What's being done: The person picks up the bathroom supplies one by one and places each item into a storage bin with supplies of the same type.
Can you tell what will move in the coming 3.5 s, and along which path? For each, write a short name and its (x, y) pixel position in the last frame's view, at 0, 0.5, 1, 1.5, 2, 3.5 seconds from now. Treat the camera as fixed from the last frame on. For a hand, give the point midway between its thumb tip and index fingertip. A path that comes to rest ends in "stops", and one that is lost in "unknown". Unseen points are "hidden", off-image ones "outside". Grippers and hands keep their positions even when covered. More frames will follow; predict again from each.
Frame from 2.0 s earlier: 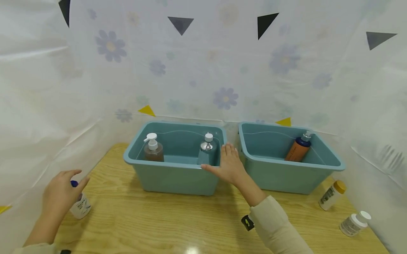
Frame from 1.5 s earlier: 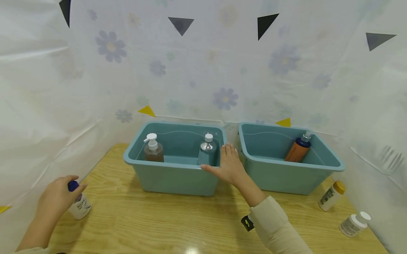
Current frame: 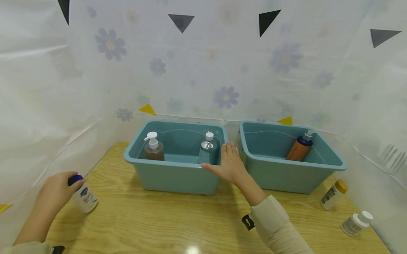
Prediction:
white bottle with blue cap: (83, 195) (90, 189) (94, 186) (99, 177) (101, 170) (105, 143)
left hand: (83, 178) (90, 173) (95, 170) (101, 163) (104, 155) (108, 126)

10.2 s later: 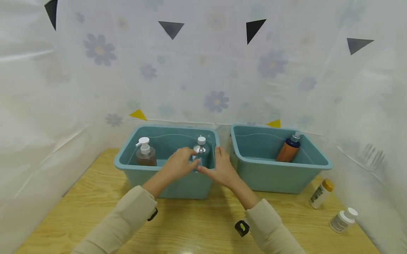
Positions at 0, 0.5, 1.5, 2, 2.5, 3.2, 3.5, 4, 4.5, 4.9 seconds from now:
left hand: (201, 158) (206, 157) (229, 154) (238, 154) (246, 156) (256, 156) (254, 154) unknown
right hand: (209, 156) (216, 160) (241, 164) (260, 164) (277, 163) (298, 159) (304, 156) (309, 155) stops

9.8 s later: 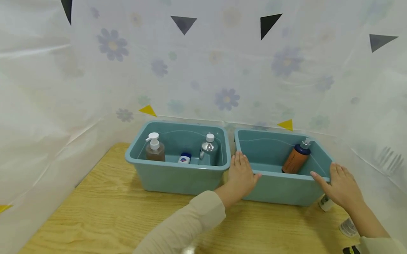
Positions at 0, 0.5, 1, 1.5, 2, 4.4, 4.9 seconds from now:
right hand: (325, 168) (325, 168) (346, 164) (358, 176) (344, 180) unknown

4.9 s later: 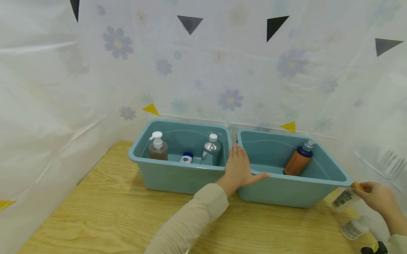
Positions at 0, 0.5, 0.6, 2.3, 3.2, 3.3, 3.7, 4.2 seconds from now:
white bottle with yellow cap: hidden hidden (354, 191) (372, 163) (347, 154) (344, 155) (332, 160) (323, 163)

